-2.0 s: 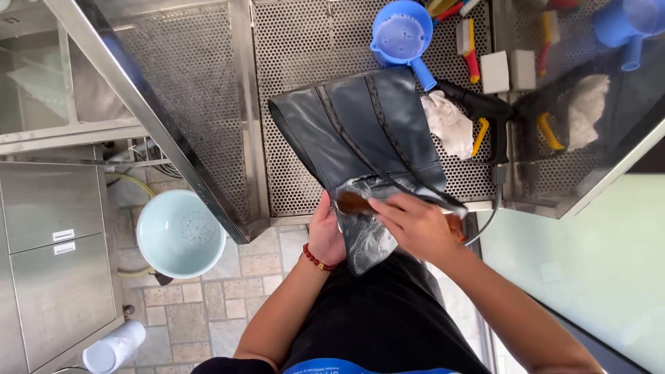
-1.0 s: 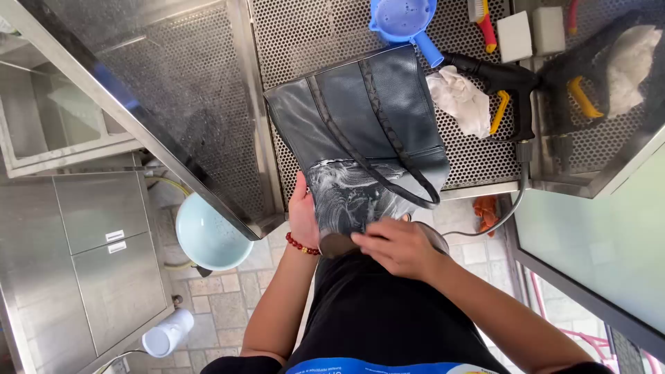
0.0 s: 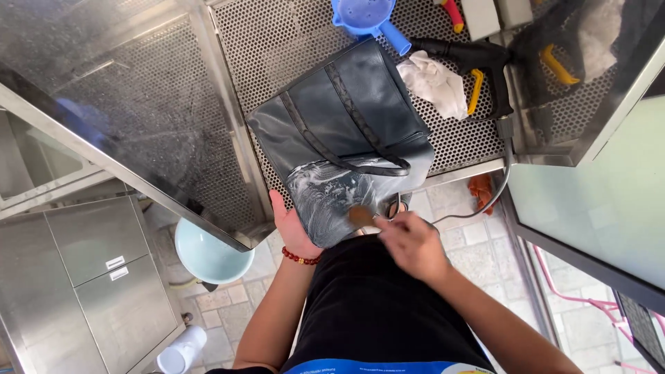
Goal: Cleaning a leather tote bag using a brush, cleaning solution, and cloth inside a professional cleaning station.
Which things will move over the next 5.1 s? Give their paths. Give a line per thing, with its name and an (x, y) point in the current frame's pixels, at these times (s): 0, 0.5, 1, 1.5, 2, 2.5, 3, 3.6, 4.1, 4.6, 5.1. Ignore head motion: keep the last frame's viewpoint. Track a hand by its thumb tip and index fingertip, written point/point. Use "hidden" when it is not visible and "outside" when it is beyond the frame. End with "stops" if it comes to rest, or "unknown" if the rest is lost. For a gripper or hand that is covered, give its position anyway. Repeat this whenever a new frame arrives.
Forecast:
dark leather tote bag: (343, 140) (345, 136) (353, 136) (355, 135) (351, 133) (353, 134) (352, 137) (350, 135) (354, 133) (348, 139) (340, 138)
brown wooden-handled brush: (371, 219) (397, 211) (368, 200) (366, 179) (361, 176) (380, 166) (371, 170) (373, 182) (368, 179) (402, 179) (405, 178)
left hand: (271, 189)/(321, 173) (275, 190)/(324, 174) (292, 191)/(332, 179) (307, 191)/(342, 185) (316, 199)/(338, 191) (315, 201)/(335, 185) (327, 204)/(346, 187) (339, 210)/(352, 185) (340, 211)/(353, 183) (332, 209)/(346, 182) (317, 202)/(333, 184)
right hand: (383, 236)/(379, 219) (393, 233)/(392, 218) (369, 217)/(368, 202) (384, 196)/(382, 177) (375, 193)/(377, 173) (380, 182)/(380, 172) (376, 183)/(379, 173) (380, 199)/(379, 184) (382, 191)/(379, 174) (402, 195)/(401, 174) (419, 188)/(418, 175)

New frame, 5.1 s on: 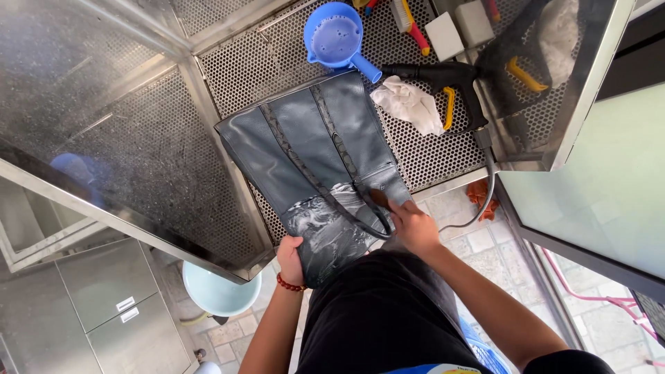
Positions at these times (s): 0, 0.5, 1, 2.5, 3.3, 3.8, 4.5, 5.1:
dark leather tote bag: (316, 172) (328, 177) (331, 176) (312, 177) (317, 179) (308, 183) (306, 180) (305, 176)
brown wooden-handled brush: (386, 203) (436, 150) (447, 164) stops
white cloth: (408, 104) (408, 104) (399, 95) (320, 205) (275, 237) (279, 256) (285, 288) (272, 271)
left hand: (299, 236)/(314, 216) (287, 232)/(305, 214) (289, 236)/(313, 214) (286, 237)/(307, 222) (278, 237)/(297, 224) (252, 243)/(283, 228) (248, 241)/(285, 220) (250, 242)/(284, 242)
right hand: (400, 210)/(398, 198) (442, 154)/(445, 148) (413, 109)/(406, 95) (319, 217)/(314, 205) (287, 241)/(274, 230) (293, 249)/(273, 244) (302, 277)/(284, 274) (289, 282)/(270, 280)

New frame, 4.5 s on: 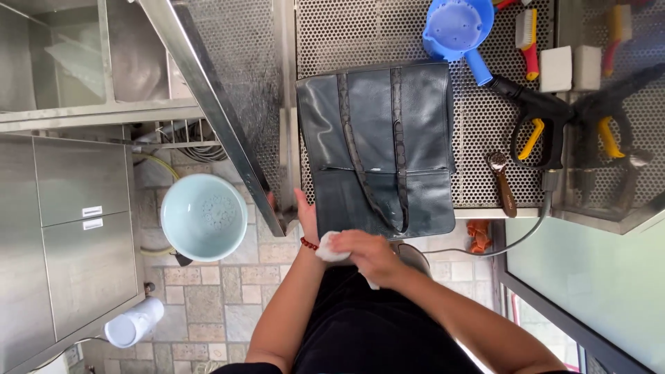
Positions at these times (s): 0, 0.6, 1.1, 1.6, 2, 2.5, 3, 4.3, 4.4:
dark leather tote bag: (377, 149) (377, 145) (381, 151) (382, 149) (384, 149) (388, 150) (392, 151) (385, 141) (384, 145)
white cloth: (332, 247) (323, 226) (343, 180) (332, 178) (315, 201) (347, 187) (399, 174) (419, 202) (405, 209)
left hand: (295, 188)/(340, 181) (292, 189)/(331, 202) (300, 188)/(346, 174) (304, 185)/(341, 173) (315, 189)/(346, 177) (327, 197)/(351, 184) (328, 193)/(364, 189) stops
right hand: (352, 242)/(338, 234) (337, 242)/(322, 234) (352, 174)/(346, 160) (343, 192)/(333, 180) (336, 211)/(326, 198) (356, 201)/(349, 185) (408, 185)/(402, 171) (411, 213)/(420, 202) (407, 207)/(409, 201)

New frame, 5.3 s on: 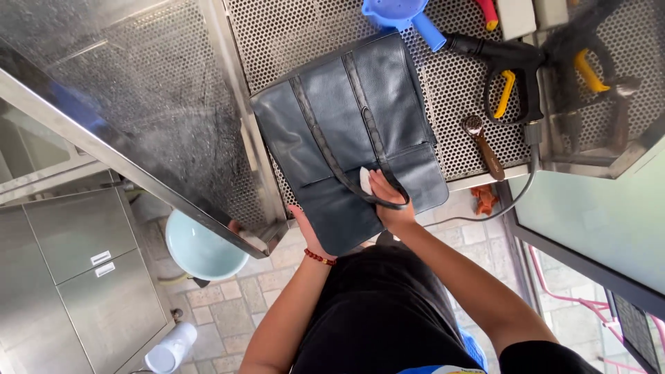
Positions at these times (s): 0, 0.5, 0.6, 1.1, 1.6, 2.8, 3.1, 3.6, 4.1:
white cloth: (367, 181) (346, 174) (330, 196) (308, 210) (304, 207) (413, 180) (399, 193) (460, 141) (455, 86)
left hand: (290, 204)/(328, 185) (294, 199)/(332, 187) (292, 198)/(329, 187) (292, 203)/(322, 198) (291, 207)/(322, 192) (311, 218)/(325, 199) (312, 214)/(326, 198) (300, 222)/(315, 210) (348, 220)/(362, 209)
right hand: (373, 190)/(365, 178) (352, 195)/(346, 180) (341, 206)/(335, 191) (331, 220)/(321, 204) (322, 215)/(310, 204) (418, 193)/(410, 175) (406, 208)/(400, 192) (469, 110)/(469, 96) (486, 117)/(503, 97)

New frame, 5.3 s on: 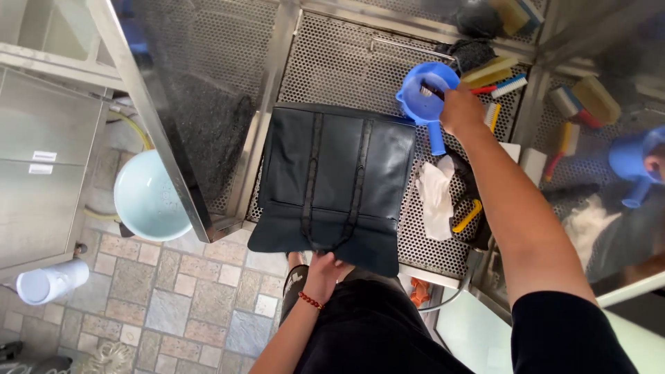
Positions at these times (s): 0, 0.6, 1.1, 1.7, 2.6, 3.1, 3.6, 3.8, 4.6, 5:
brown wooden-handled brush: (437, 91) (443, 74) (450, 91) (457, 80) (449, 116) (393, 244) (388, 254) (380, 261) (364, 241) (386, 245)
left hand: (333, 255)/(331, 234) (334, 260)/(332, 243) (326, 254)/(321, 231) (312, 251)/(310, 233) (314, 264)/(314, 245) (292, 256)/(327, 234) (284, 253)/(326, 231) (321, 246)/(343, 235) (343, 233)/(363, 230) (342, 232)/(360, 231)
right hand: (445, 111)/(449, 98) (451, 91)/(456, 84) (446, 107)/(452, 96) (458, 96)/(463, 85) (447, 125)/(445, 114) (396, 256)/(400, 244) (391, 266)/(393, 253) (387, 273)/(386, 261) (371, 254)/(368, 241) (388, 256)/(387, 243)

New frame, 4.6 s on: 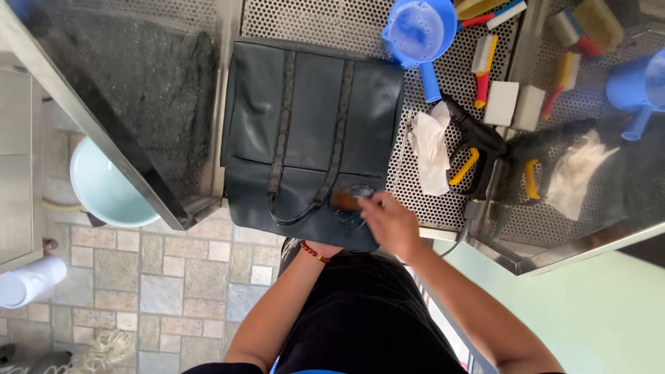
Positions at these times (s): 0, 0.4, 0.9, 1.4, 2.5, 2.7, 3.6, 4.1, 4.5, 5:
brown wooden-handled brush: (356, 204) (380, 205) (355, 200) (380, 194) (357, 196) (373, 194) (377, 188) (385, 201) (365, 232) (356, 219)
right hand: (364, 216)/(360, 202) (382, 215)/(380, 201) (366, 206)/(364, 192) (384, 205)/(384, 193) (369, 201)/(364, 190) (381, 205)/(378, 194) (389, 202)/(385, 190) (392, 216)/(385, 208) (379, 229)/(374, 222) (369, 231)/(364, 217)

